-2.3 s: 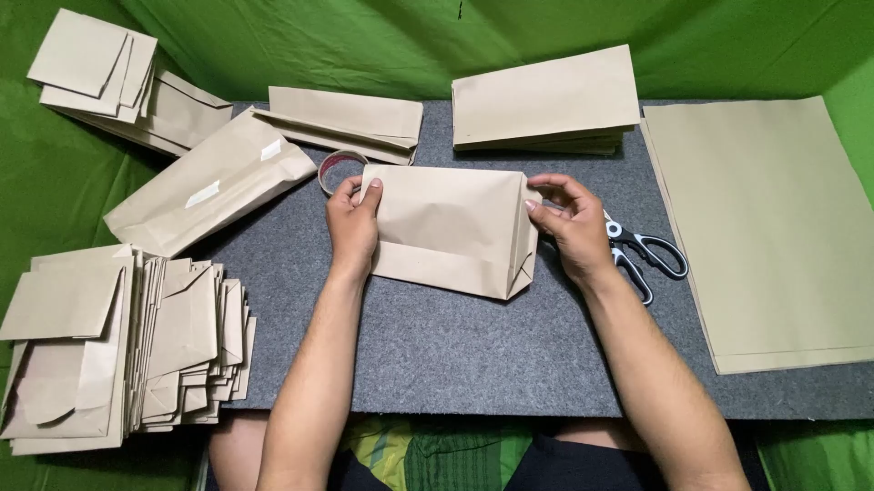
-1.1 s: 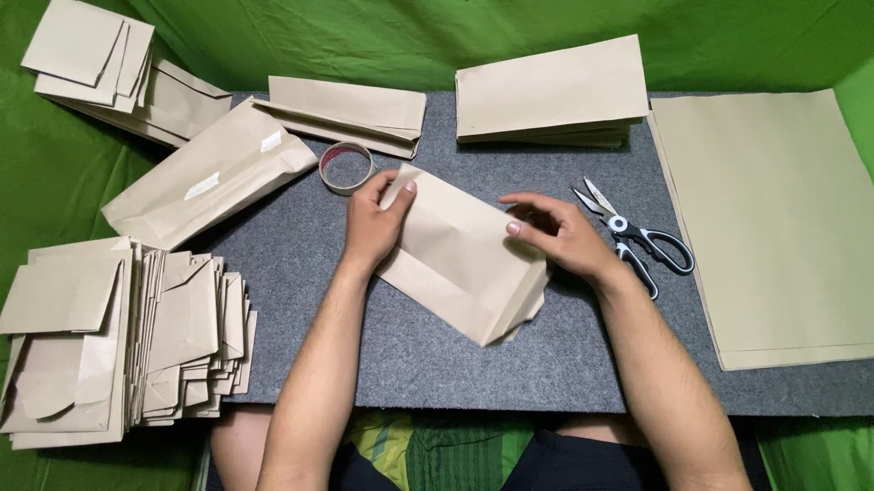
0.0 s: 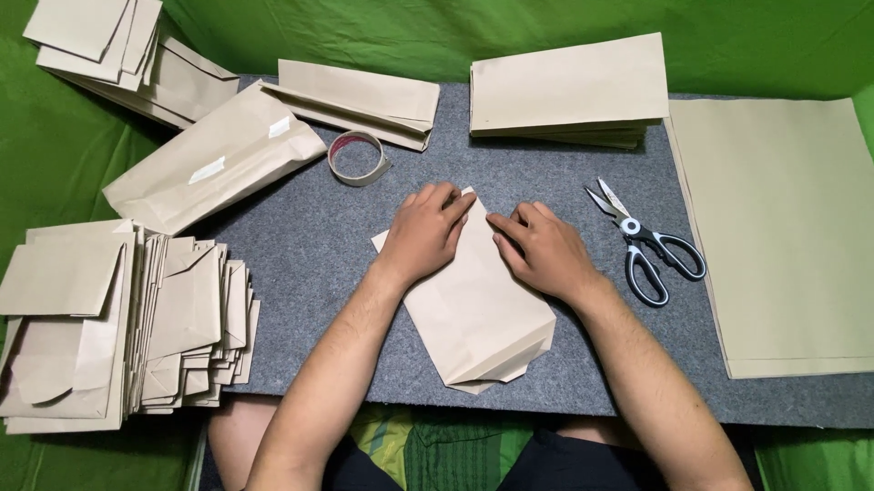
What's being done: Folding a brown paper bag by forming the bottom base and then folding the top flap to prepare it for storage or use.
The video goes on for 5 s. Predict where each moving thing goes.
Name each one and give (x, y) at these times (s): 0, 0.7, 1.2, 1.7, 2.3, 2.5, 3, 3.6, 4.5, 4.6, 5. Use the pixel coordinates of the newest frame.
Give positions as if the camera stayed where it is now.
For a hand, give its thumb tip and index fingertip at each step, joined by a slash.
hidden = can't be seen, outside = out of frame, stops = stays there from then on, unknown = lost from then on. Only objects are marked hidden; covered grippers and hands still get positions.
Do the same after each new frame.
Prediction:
right hand: (497, 238)/(489, 222) (493, 234)/(479, 205) (499, 237)/(485, 213) (489, 232)/(485, 212) (489, 234)/(484, 215) (483, 231)/(480, 204) (489, 233)/(488, 223) (485, 229)/(482, 209) stops

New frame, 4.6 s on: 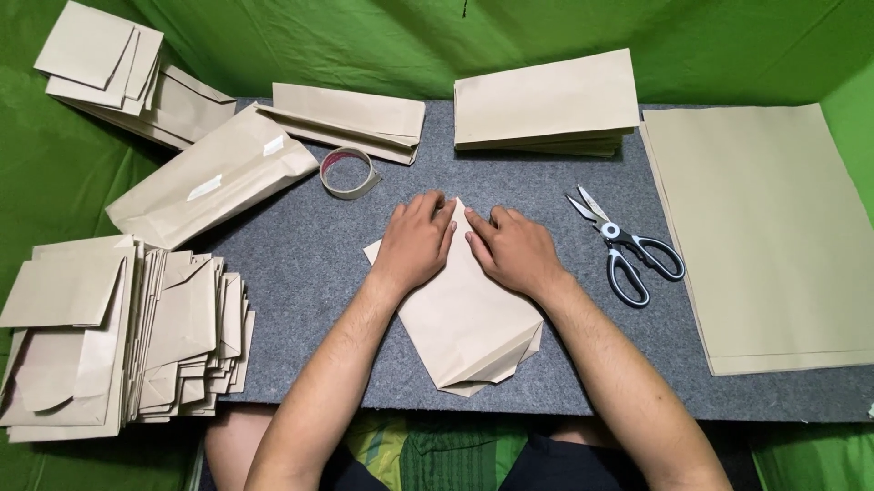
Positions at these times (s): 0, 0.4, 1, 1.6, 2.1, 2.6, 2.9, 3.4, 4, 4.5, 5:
brown paper bag: (459, 297) (460, 300) (463, 301) (466, 297) (472, 284) (478, 282) (486, 271) (498, 283) stops
left hand: (453, 225)/(454, 204) (459, 230)/(462, 209) (454, 230)/(452, 213) (458, 228)/(460, 217) (441, 220)/(441, 210) (449, 223)/(442, 205) (437, 219)/(438, 200) (449, 229)/(445, 207) (455, 243)/(442, 203) (454, 256)/(455, 211) (450, 256)/(457, 229)
right hand: (470, 238)/(467, 216) (472, 236)/(469, 213) (475, 230)/(474, 214) (474, 235)/(469, 215) (494, 222)/(491, 203) (470, 239)/(467, 210) (486, 229)/(485, 203) (491, 228)/(495, 208) (466, 244)/(457, 224) (468, 232)/(459, 210) (473, 228)/(458, 209)

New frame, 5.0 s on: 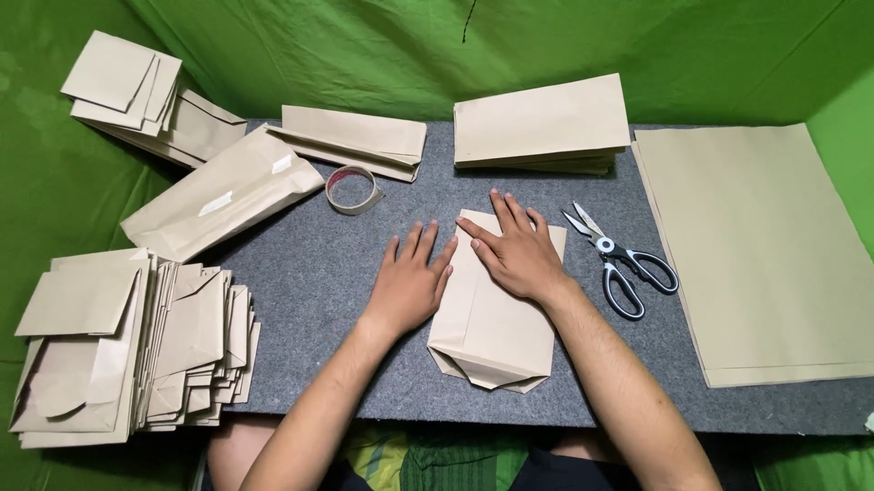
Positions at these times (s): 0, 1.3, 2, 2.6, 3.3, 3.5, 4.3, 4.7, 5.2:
left hand: (450, 269)/(457, 243) (442, 299)/(452, 275) stops
right hand: (473, 242)/(458, 224) (466, 265)/(460, 233) (472, 257)/(463, 227) (470, 250)/(464, 223) (460, 284)/(448, 258) (470, 255)/(464, 225) (466, 278)/(454, 252) (472, 264)/(465, 230) (464, 283)/(451, 257)

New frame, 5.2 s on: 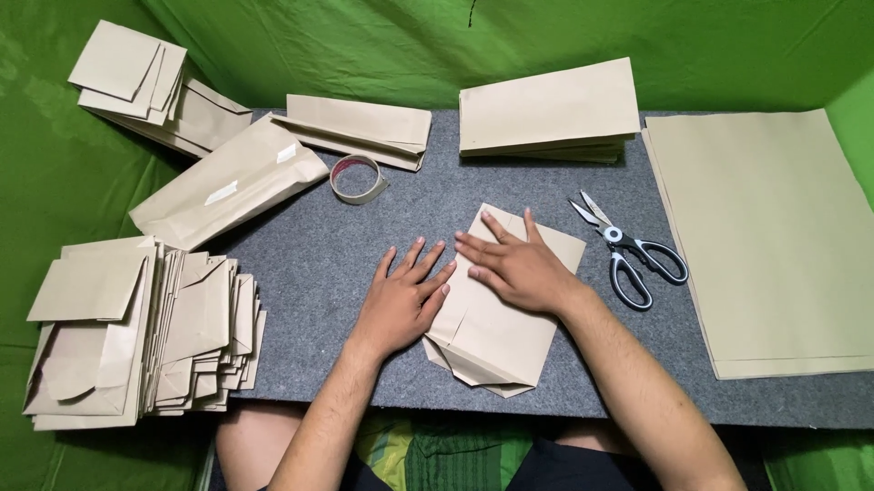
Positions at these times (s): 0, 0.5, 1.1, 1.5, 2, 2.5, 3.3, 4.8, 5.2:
left hand: (446, 290)/(456, 269) (444, 295)/(454, 278) (443, 296)/(450, 288) stops
right hand: (468, 272)/(455, 247) (472, 264)/(463, 235) (482, 246)/(473, 217) (463, 297)/(445, 270) (474, 259)/(467, 226) (459, 291)/(443, 263) (460, 293)/(443, 263) (471, 254)/(468, 221) (460, 277)/(455, 247)

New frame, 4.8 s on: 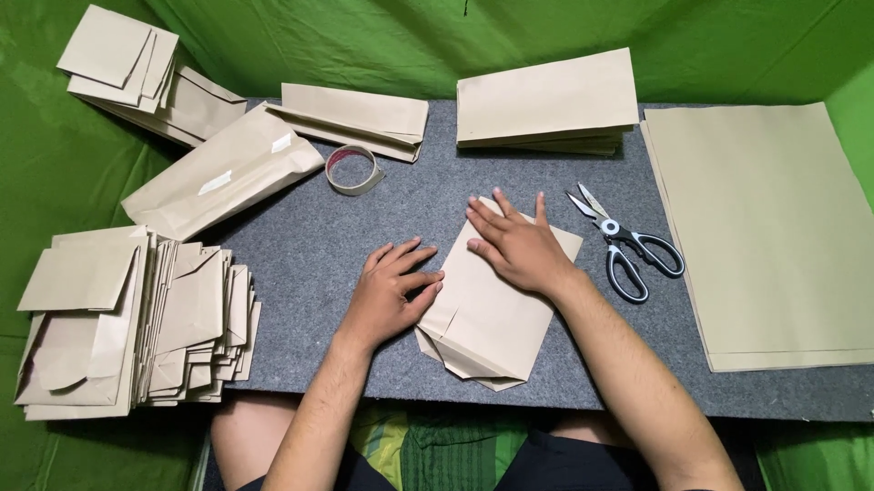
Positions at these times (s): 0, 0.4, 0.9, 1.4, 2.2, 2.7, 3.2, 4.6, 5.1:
left hand: (435, 287)/(443, 281) (435, 287)/(443, 282) (436, 287)/(444, 280) (436, 287)/(442, 281) (436, 286)/(442, 281) (437, 286)/(443, 280) (437, 287)/(442, 280) (462, 315)/(451, 262) (448, 330)/(441, 282)
right hand: (467, 246)/(464, 212) (456, 269)/(451, 238) (466, 256)/(457, 229) (456, 278)/(452, 243) (472, 246)/(468, 215) (455, 293)/(444, 261) (476, 244)/(470, 211) stops

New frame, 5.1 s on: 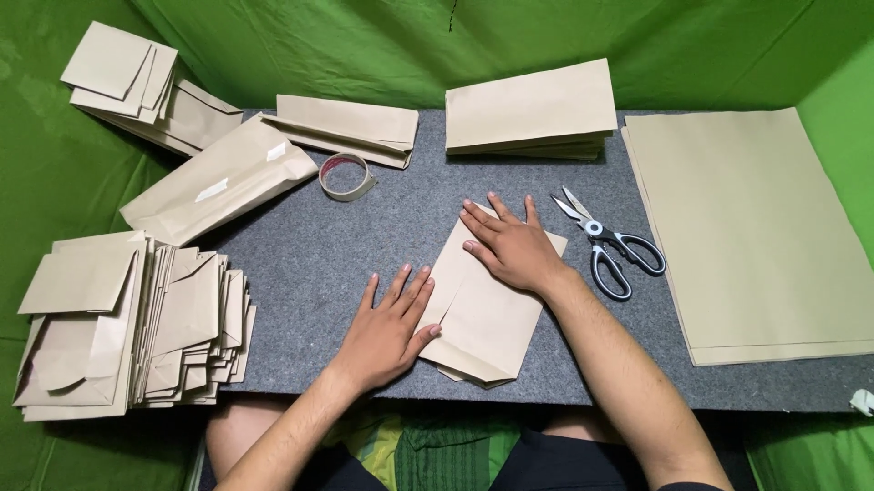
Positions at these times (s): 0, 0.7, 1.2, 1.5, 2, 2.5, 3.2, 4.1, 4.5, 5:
brown paper bag: (489, 292) (487, 291) (488, 292) (488, 292) (487, 293) (489, 292) (488, 293) (486, 293) (480, 290) (449, 272)
left hand: (439, 329)/(433, 284) (476, 273)/(458, 232) (440, 288)/(447, 250) (445, 296)/(444, 256) (465, 273)/(458, 233) (440, 305)/(439, 263) (463, 282)/(452, 236) (423, 314)/(430, 277) (422, 325)/(425, 296) (378, 278)/(378, 269)
right hand: (466, 246)/(459, 214) (466, 246)/(459, 213) (466, 245)/(459, 214) (466, 245)/(459, 214) (466, 246)/(459, 214) (466, 246)/(459, 214) (466, 246)/(459, 216) (467, 246)/(459, 215) (475, 239)/(476, 208) (478, 236)/(477, 208)

